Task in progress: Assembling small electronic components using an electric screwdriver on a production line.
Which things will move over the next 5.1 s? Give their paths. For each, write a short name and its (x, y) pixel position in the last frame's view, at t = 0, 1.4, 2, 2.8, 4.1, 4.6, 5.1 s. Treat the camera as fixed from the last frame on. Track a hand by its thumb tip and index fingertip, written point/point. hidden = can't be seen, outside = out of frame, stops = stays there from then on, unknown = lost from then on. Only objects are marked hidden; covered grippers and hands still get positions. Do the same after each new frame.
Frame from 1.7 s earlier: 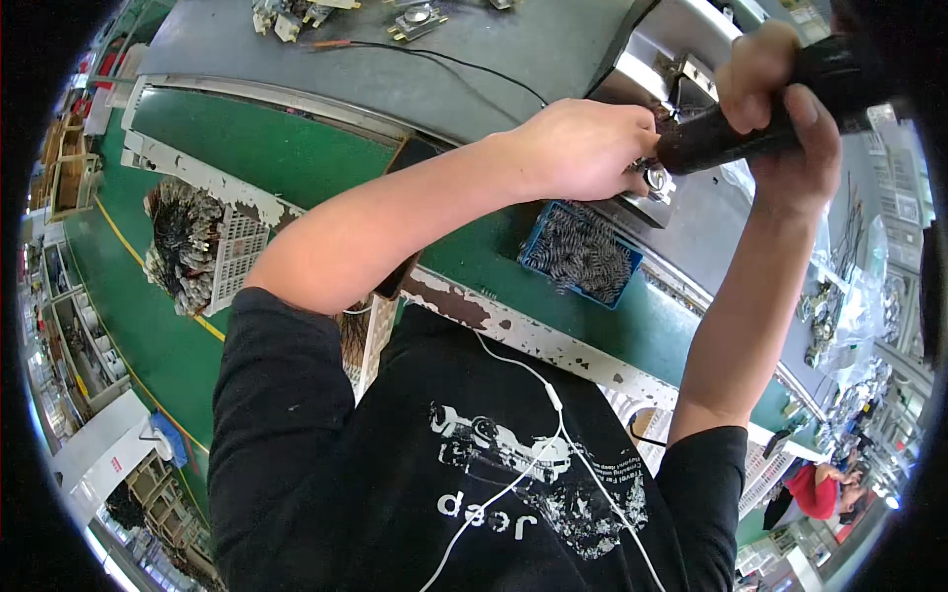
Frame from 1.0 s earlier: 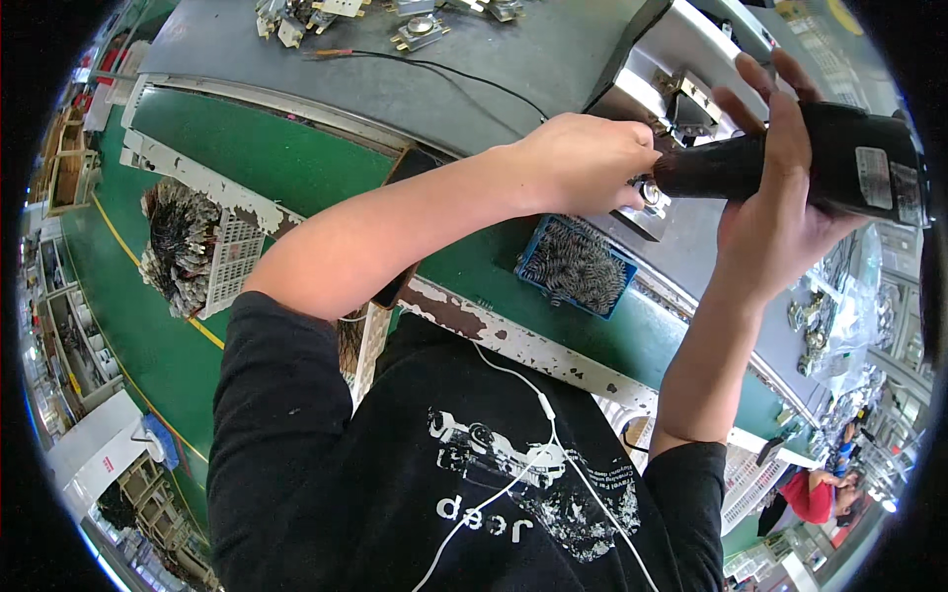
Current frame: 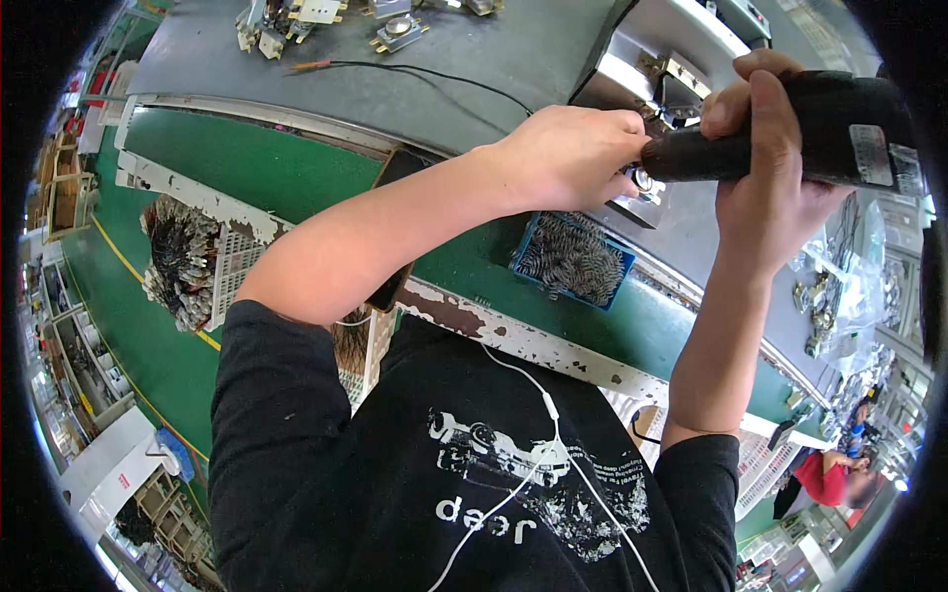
black electric screwdriver: (785, 136) (837, 117) (825, 95) (823, 183) (819, 203) (819, 148) (814, 101)
metal thermostat with capillary wire: (643, 181) (647, 186) (645, 186) (645, 182) (644, 193) (415, 83) hidden
left hand: (629, 190)/(633, 160) (627, 196)/(636, 172) (625, 194)/(641, 170) (629, 195)/(640, 165) (624, 200)/(646, 180) (385, 109)/(394, 80) (245, 273)/(230, 265)

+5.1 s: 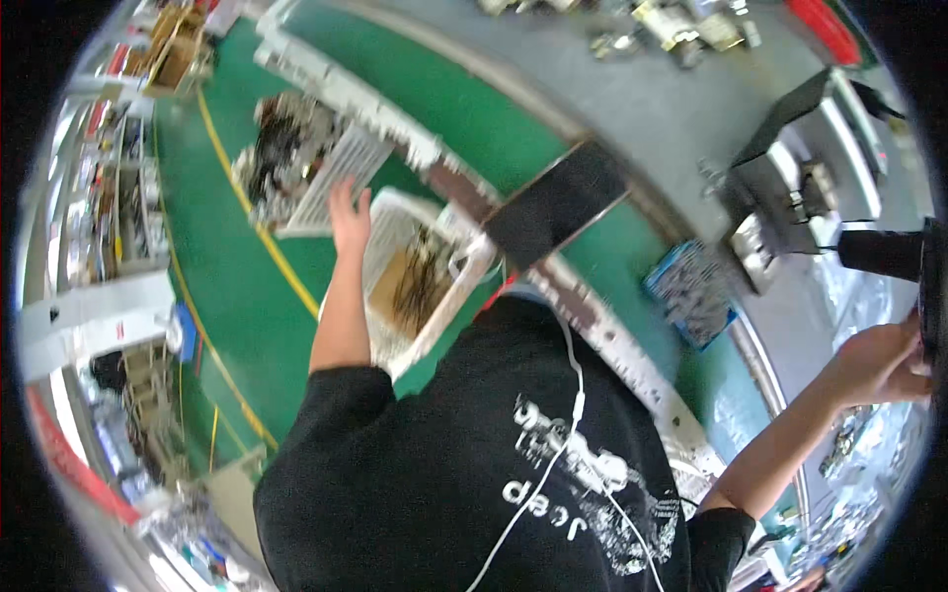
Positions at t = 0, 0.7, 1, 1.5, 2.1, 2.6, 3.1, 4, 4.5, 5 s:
black electric screwdriver: (896, 252) (896, 252) (896, 252) (896, 252) (896, 252) (896, 252) (896, 252) (901, 301) (897, 328) (877, 301)
thermostat body with brass terminals: hidden hidden hidden (782, 264) (849, 344) (762, 251) (760, 249) (767, 266) stops
left hand: (365, 192)/(352, 178) (707, 23)/(709, 18) (688, 23)/(703, 19) (741, 232)/(802, 202) (663, 109)/(689, 103) (698, 182)/(715, 181) (705, 210)/(719, 203) (749, 265)/(763, 255) stops

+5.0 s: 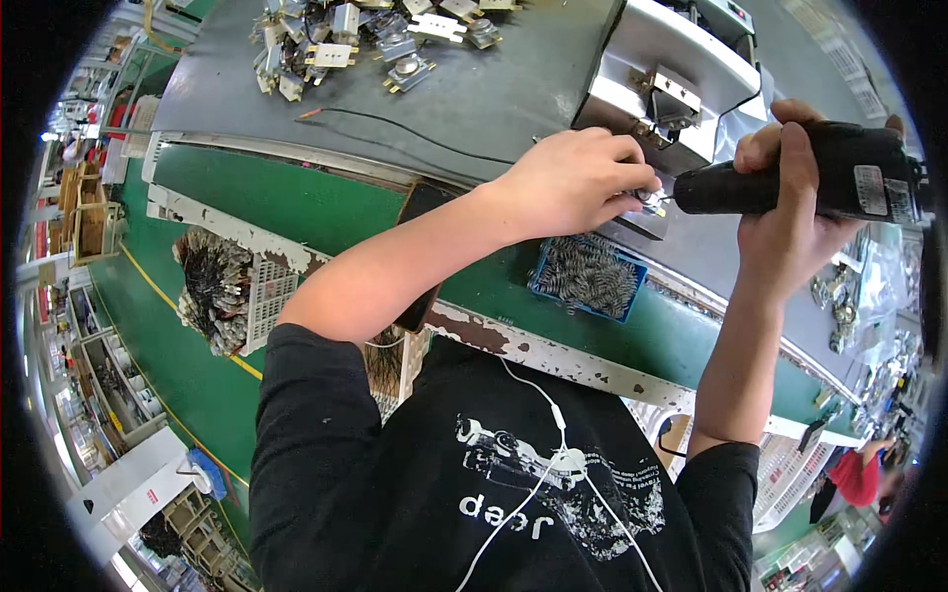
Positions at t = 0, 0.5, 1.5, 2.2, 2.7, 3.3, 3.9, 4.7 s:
black electric screwdriver: (800, 178) (789, 172) (837, 222) (838, 225) (790, 146) (761, 120) (755, 146) (771, 139)
left hand: (632, 207)/(648, 189) (632, 205)/(646, 190) (654, 208)/(648, 191) (696, 28)/(677, 6) (626, 205)/(633, 176) (629, 209)/(633, 178) (634, 215)/(638, 186) (631, 208)/(632, 180)
right hand: (776, 132)/(832, 93) (754, 112)/(759, 97) (907, 218)/(874, 130) unknown

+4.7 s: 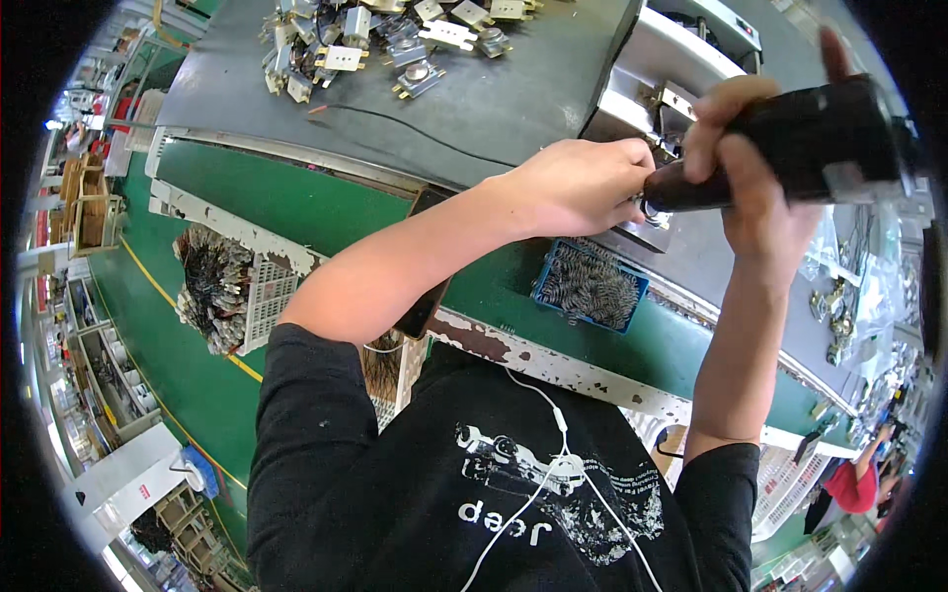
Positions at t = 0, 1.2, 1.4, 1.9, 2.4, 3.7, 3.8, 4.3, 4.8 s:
black electric screwdriver: (778, 154) (817, 96) stops
thermostat body with brass terminals: (652, 212) (645, 202) (645, 202) (645, 202) (645, 202) (645, 202) (645, 202) (645, 202) (849, 262)
round metal thermostat cap with wire: (647, 209) (590, 191) (587, 197) (580, 183) (584, 175) hidden hidden hidden hidden
left hand: (636, 218)/(638, 191) (564, 199)/(586, 172) (565, 204)/(577, 178) (563, 170)/(562, 167) (550, 155)/(557, 138) (505, 153)/(534, 129) (500, 152)/(528, 129) outside (507, 64)/(501, 54)
right hand: (724, 143)/(792, 27) (640, 285)/(642, 264) (623, 305)/(625, 285) (608, 241)/(613, 192) (588, 175)/(584, 155) (830, 286)/(840, 280) (827, 277)/(832, 272) (755, 229)/(763, 213) (831, 248)/(847, 238)

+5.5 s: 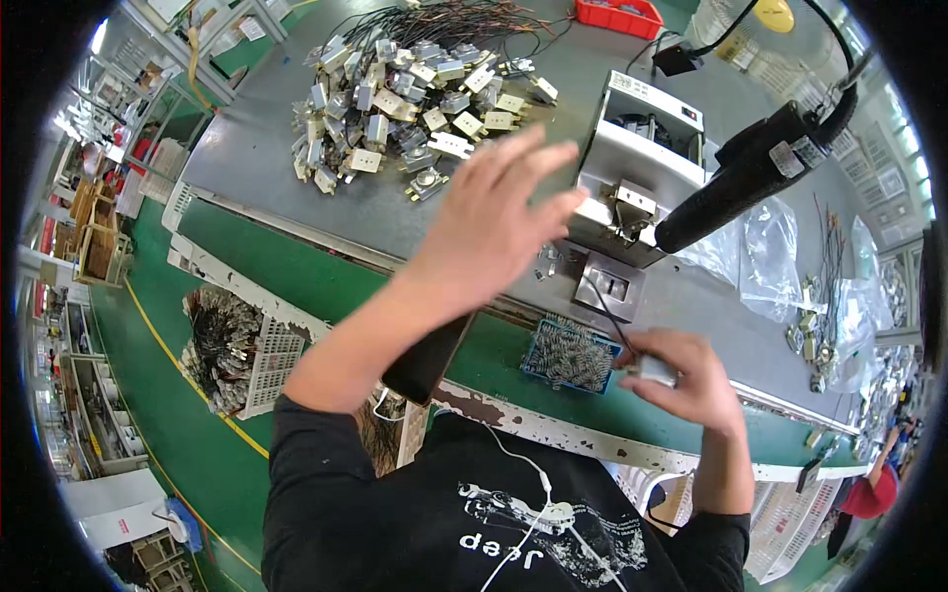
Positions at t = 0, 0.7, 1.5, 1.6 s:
metal thermostat with capillary wire: (655, 370) (639, 281) (601, 275) (600, 275)
left hand: (565, 229)/(577, 206) (552, 283)/(563, 266) (561, 281)/(566, 272) (562, 280)/(568, 271)
right hand: (633, 371)/(627, 323) (634, 302)/(639, 262) (624, 300)/(615, 255) (623, 299)/(614, 255)

